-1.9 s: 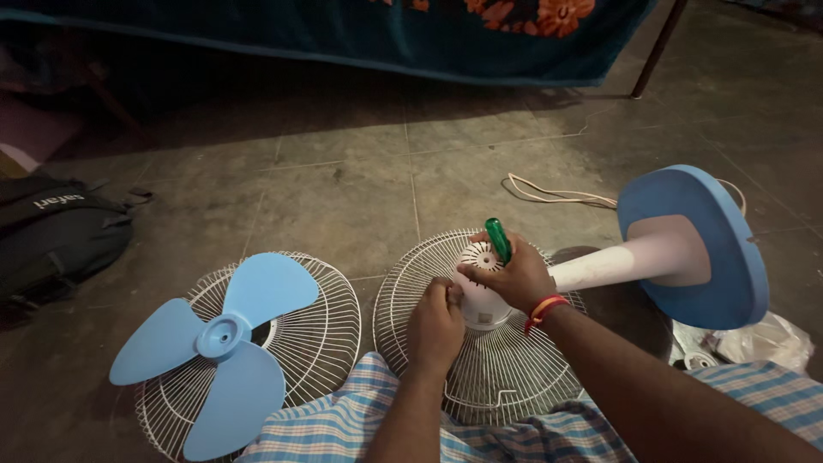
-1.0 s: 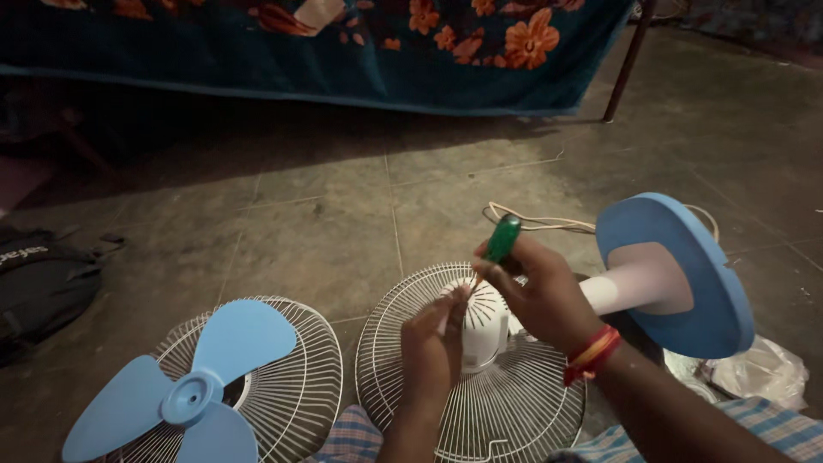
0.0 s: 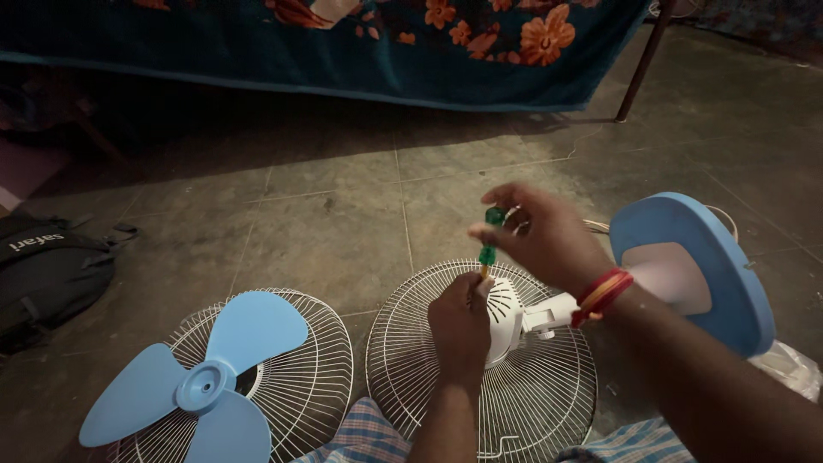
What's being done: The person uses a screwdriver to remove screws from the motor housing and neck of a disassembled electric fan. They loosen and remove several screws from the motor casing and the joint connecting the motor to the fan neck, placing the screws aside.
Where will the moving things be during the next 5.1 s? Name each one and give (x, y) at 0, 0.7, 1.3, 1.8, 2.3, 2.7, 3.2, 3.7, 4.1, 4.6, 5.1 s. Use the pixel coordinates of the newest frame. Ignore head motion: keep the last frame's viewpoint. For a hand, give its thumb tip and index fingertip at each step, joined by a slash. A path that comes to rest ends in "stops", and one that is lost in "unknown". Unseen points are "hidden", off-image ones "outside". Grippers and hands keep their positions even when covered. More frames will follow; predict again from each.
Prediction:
green-handled screwdriver: (489, 250) (485, 254) (497, 265) (486, 258) (500, 262) (485, 257) (502, 258) (495, 264) (494, 253) (487, 259) (503, 262)
left hand: (488, 280)/(483, 274) (485, 278)/(480, 267) (494, 281)/(488, 272) (495, 285)/(475, 286) (489, 290)/(488, 278) (491, 289)/(479, 282) (488, 298)/(487, 281) (491, 296)/(484, 273) (489, 287)/(485, 280) (493, 293)/(478, 274) (503, 288)/(487, 290)
right hand: (478, 234)/(490, 210) (477, 217)/(456, 214) (477, 178)/(484, 214) (475, 234)/(478, 207) (474, 241)/(485, 215) (473, 243)/(472, 217) (477, 248)/(488, 208) (498, 222)/(476, 222) (487, 225)/(487, 211) (473, 244)/(469, 209) (482, 244)/(498, 214)

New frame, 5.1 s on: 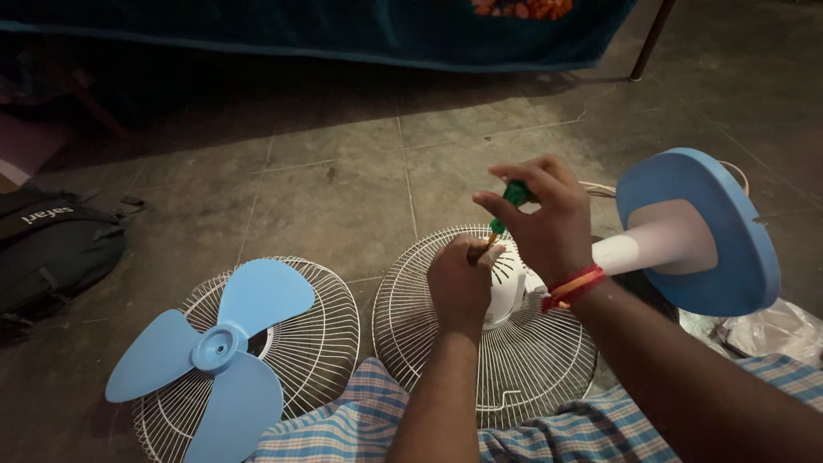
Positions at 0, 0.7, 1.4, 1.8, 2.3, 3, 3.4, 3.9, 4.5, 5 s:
green-handled screwdriver: (502, 219) (503, 211) (491, 216) (485, 208) (487, 202) (502, 208) (497, 215) (495, 215) (489, 205) (491, 202)
right hand: (481, 201)/(497, 169) (487, 207)/(492, 177) (481, 202)/(491, 174) (468, 217)/(475, 185) (465, 201)/(500, 183) (471, 202)/(488, 177) (493, 178)/(480, 160) (485, 187)/(495, 161) (461, 202)/(474, 185) (465, 189)/(483, 181)

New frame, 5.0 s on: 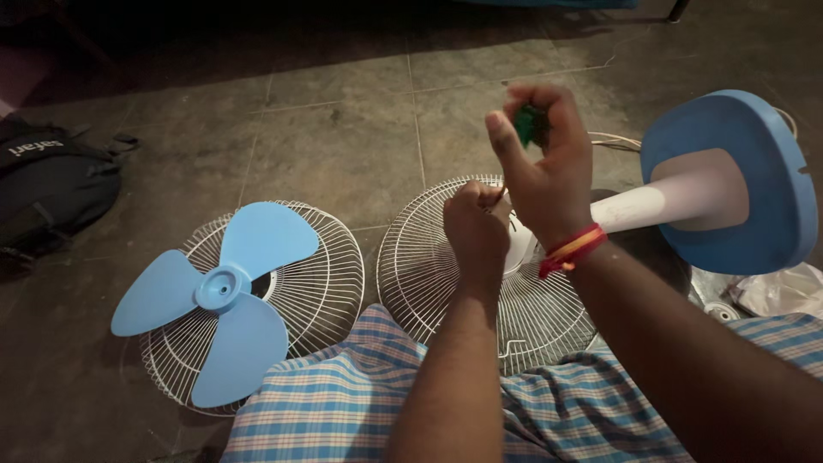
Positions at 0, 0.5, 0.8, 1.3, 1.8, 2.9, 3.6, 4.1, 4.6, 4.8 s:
green-handled screwdriver: (521, 139) (519, 159) (517, 142) (519, 157) (510, 142) (558, 142) (604, 195) (581, 234) (574, 238) (575, 218)
white fan body with blue base and rear grille: (547, 231) (559, 225) (550, 226) (563, 229) (549, 231) (561, 222) (566, 224) (559, 224) (557, 223) (559, 213)
left hand: (512, 195)/(502, 197) (507, 197)/(508, 185) (512, 190)/(501, 190) (514, 198)/(510, 189) (511, 193)/(501, 187) (521, 206)/(504, 192) (534, 237)/(480, 183) (530, 241)/(477, 185) (527, 249)/(475, 187) (526, 250)/(475, 183)
right hand: (493, 122)/(514, 114) (539, 64)/(523, 121) (501, 124)/(514, 98) (517, 137)/(509, 113) (507, 113)/(517, 82) (548, 138)/(541, 134) (591, 202)/(585, 175) (566, 263)/(560, 214) (573, 234)/(559, 204) (581, 235)/(574, 215)

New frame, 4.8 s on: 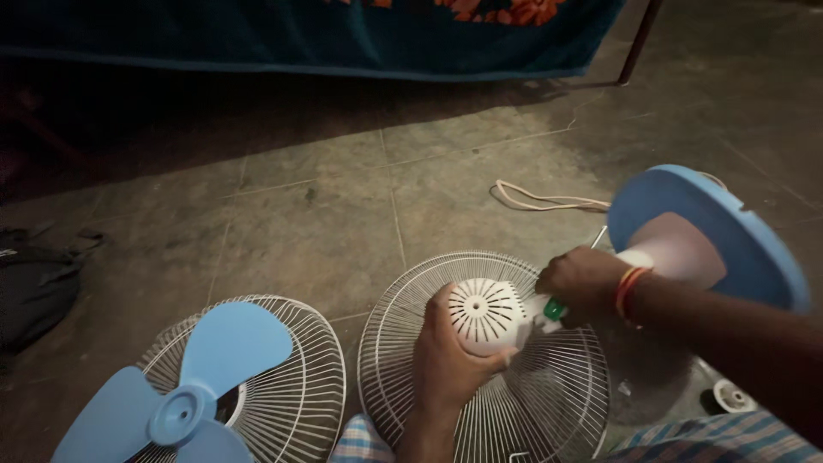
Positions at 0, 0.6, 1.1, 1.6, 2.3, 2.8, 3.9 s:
green-handled screwdriver: (558, 305) (553, 316) (554, 321) (555, 320) (555, 323) (554, 322) (561, 289)
white fan body with blue base and rear grille: (540, 306) (537, 324) (537, 331) stops
left hand: (511, 357)/(448, 284) (507, 363)/(454, 285) (501, 360)/(449, 280) (499, 365)/(451, 287) (500, 359)/(444, 284) (504, 359)/(445, 284) (432, 337)/(437, 333)
right hand: (567, 323)/(556, 300) (564, 349)/(559, 320) (559, 346)/(552, 322) (559, 348)/(551, 322) (555, 351)/(552, 324) (554, 353)/(550, 324) (521, 334)/(505, 262)

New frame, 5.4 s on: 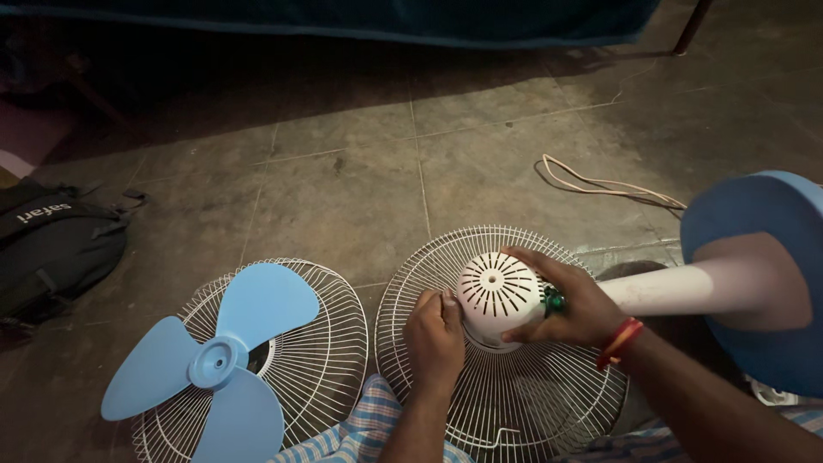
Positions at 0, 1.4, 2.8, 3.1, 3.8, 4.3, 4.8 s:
green-handled screwdriver: (556, 301) (631, 274) (544, 242) (541, 241) (523, 261) (652, 255) (581, 376)
white fan body with blue base and rear grille: (559, 302) (564, 298) (544, 261) (538, 264) (519, 283) (530, 284) (530, 284)
left hand: (446, 292)/(450, 306) (420, 314)/(358, 348) (284, 289)/(290, 293) (253, 293)/(291, 280) (349, 327)/(333, 355) (379, 286)/(368, 292) (507, 304)/(521, 310)
right hand: (510, 342)/(502, 246) (597, 321)/(592, 255) (579, 288)/(545, 258) (563, 293)/(543, 258) (545, 310)/(525, 260) (663, 244)/(658, 243) (604, 392)/(587, 371)

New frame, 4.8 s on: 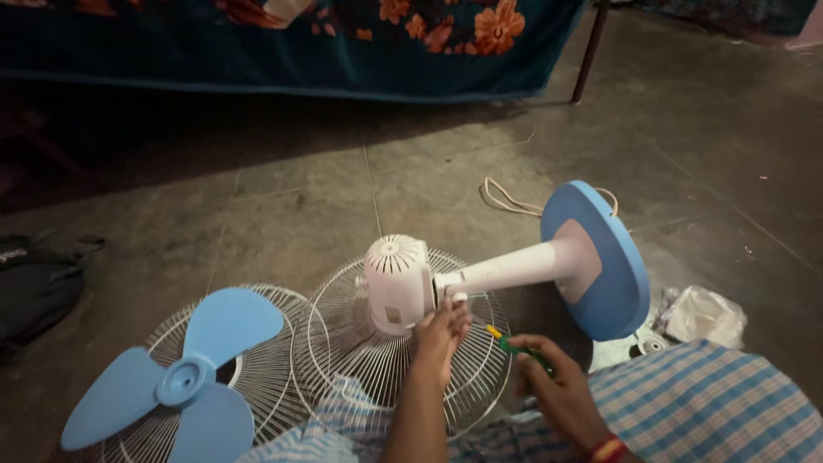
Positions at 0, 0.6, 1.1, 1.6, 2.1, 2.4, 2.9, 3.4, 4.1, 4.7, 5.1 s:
green-handled screwdriver: (507, 343) (497, 345) (481, 349) (493, 340) (496, 349) (486, 350) (488, 358) (486, 351) stops
left hand: (447, 296)/(461, 301) (456, 293)/(461, 295) (453, 290)/(463, 296) (452, 288)/(464, 298) (485, 319)/(492, 326) (474, 314)/(488, 321) (485, 323)/(493, 332) (477, 322)/(490, 326) (482, 321)/(488, 329) (441, 282)/(433, 275) (444, 281)/(444, 278)
right hand: (524, 352)/(512, 340) (508, 367)/(497, 338) (489, 348)/(471, 366) (492, 343)/(491, 364) (507, 343)/(498, 356) (497, 352)/(486, 375) (484, 368)/(485, 371) (498, 352)/(485, 372) (493, 349)/(484, 376) (489, 337)/(479, 352) (487, 343)/(470, 357)

